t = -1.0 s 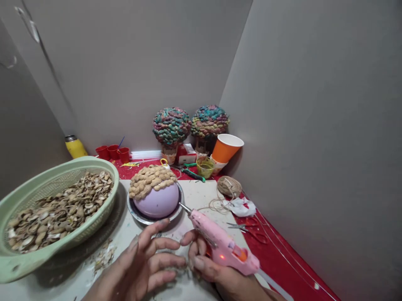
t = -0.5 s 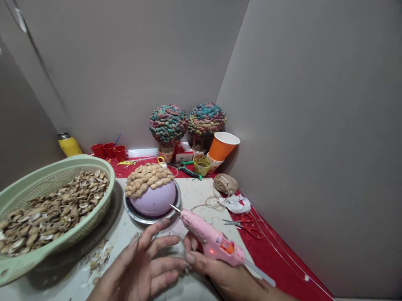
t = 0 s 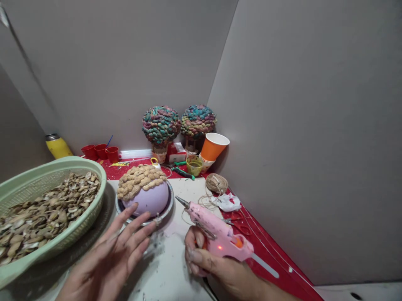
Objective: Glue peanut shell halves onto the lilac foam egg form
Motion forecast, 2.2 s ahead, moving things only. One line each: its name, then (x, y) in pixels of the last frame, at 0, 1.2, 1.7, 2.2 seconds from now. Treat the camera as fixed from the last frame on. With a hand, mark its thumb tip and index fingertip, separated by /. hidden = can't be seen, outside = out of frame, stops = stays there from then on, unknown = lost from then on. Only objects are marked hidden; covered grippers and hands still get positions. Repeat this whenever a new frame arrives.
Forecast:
pink hot glue gun: (217, 232) (213, 248) (230, 264) (204, 255)
right hand: (190, 252)/(190, 256) (183, 266)/(189, 264) (181, 259)/(178, 258) (180, 287)/(169, 282)

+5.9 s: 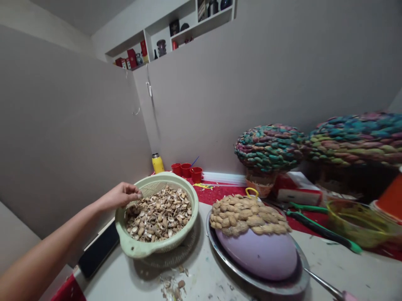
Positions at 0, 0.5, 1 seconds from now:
left hand: (146, 198)/(142, 199) (140, 193)/(146, 183) (227, 271)/(242, 297)

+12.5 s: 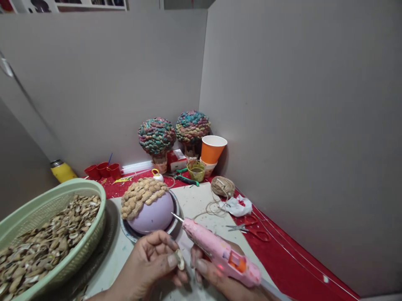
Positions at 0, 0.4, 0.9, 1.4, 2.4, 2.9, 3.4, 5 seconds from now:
pink hot glue gun: (221, 253) (213, 256) (210, 256) (209, 259) (208, 229) (205, 239) (202, 250) (200, 247)
peanut shell half: (180, 260) (188, 268) (189, 268) (187, 268) (155, 226) (153, 220) (155, 222) (156, 223)
left hand: (180, 259)/(178, 254) (188, 273)/(186, 266) (188, 272)/(185, 262) (188, 276)/(180, 260) (156, 227)/(149, 224) (154, 222)/(145, 215) (157, 224)/(147, 214) (156, 226)/(146, 213)
right hand: (195, 259)/(196, 264) (189, 268)/(189, 266) (188, 269)/(189, 263) (187, 264)/(189, 266) (190, 229)/(186, 234) unknown

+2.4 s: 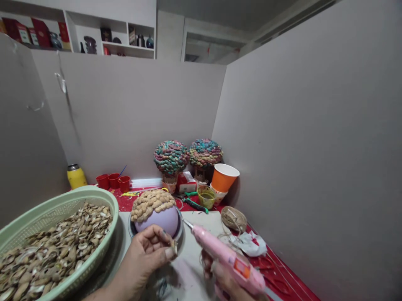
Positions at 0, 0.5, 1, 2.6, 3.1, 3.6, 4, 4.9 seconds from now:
pink hot glue gun: (227, 261) (224, 272) (221, 285) (220, 280) (223, 287) stops
peanut shell half: (174, 247) (172, 241) (173, 243) (174, 244) (174, 246) (172, 242) (171, 240) (174, 244)
left hand: (177, 249)/(167, 244) (175, 243)/(163, 233) (176, 245)/(164, 233) (175, 247)/(164, 232) (175, 245)/(164, 229) (171, 243)/(162, 228) (170, 240)/(160, 224) (176, 244)/(165, 227)

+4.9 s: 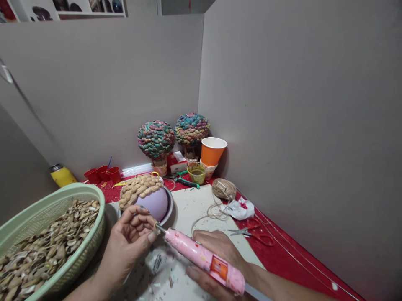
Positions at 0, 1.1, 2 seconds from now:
pink hot glue gun: (205, 260) (204, 260) (199, 241)
peanut shell half: (156, 229) (153, 222) (131, 223)
left hand: (157, 229)/(147, 214) (152, 225)/(142, 212) (128, 226)/(117, 204)
right hand: (188, 264)/(205, 273) (188, 264)/(204, 272) (185, 241)/(199, 250)

